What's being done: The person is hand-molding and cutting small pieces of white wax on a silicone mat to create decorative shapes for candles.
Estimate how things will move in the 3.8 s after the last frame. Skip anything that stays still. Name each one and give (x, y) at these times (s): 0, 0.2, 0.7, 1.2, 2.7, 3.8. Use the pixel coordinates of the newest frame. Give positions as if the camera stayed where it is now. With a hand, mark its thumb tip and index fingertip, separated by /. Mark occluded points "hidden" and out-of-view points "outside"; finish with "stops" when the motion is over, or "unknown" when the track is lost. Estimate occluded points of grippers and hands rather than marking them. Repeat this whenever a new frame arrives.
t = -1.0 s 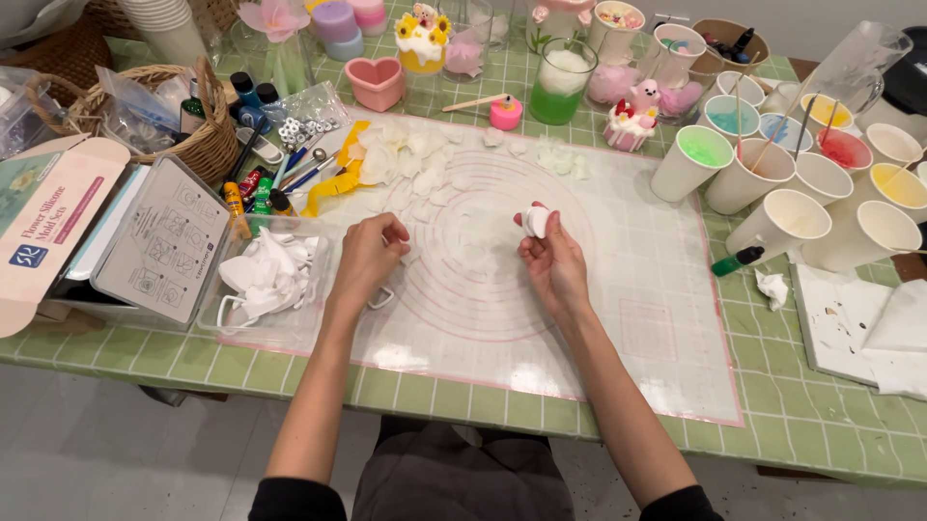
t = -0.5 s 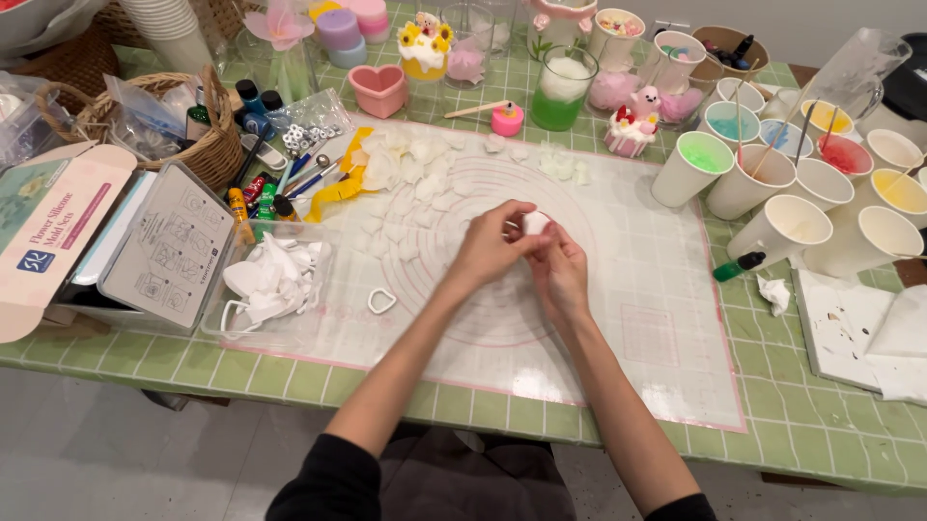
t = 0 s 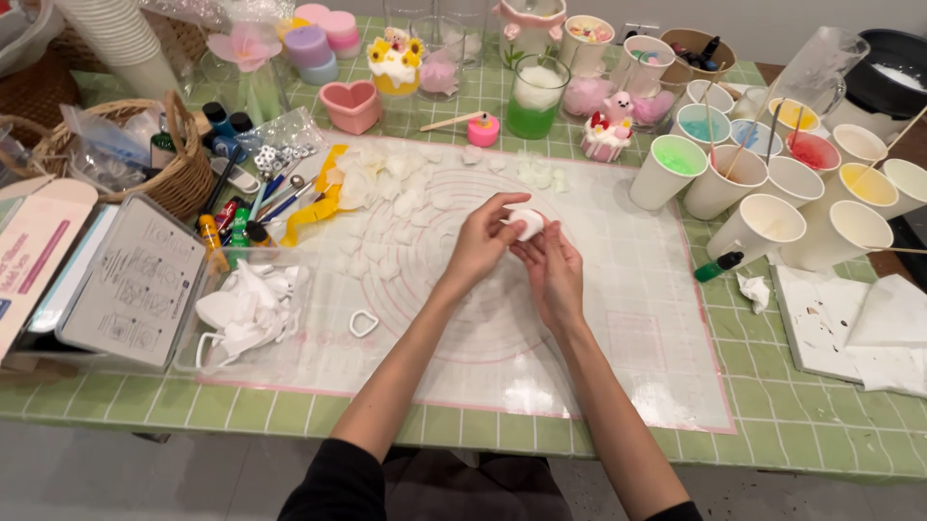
white silicone petal mold half: (526, 223) (522, 226) (482, 217) (491, 233) (471, 227) (475, 231)
white silicone petal mold half: (529, 227) (528, 231) (529, 234) (535, 234) (541, 261) (547, 259)
left hand: (522, 226)/(529, 200) (519, 225)/(525, 210) (502, 219)/(507, 207) (521, 238)/(520, 236) (504, 222)/(497, 226) (511, 226)/(505, 226)
right hand: (556, 225)/(527, 218) (547, 227)/(533, 208) (550, 229)/(532, 222) (552, 226)/(534, 220) (517, 246)/(519, 236) (524, 238)/(526, 234)

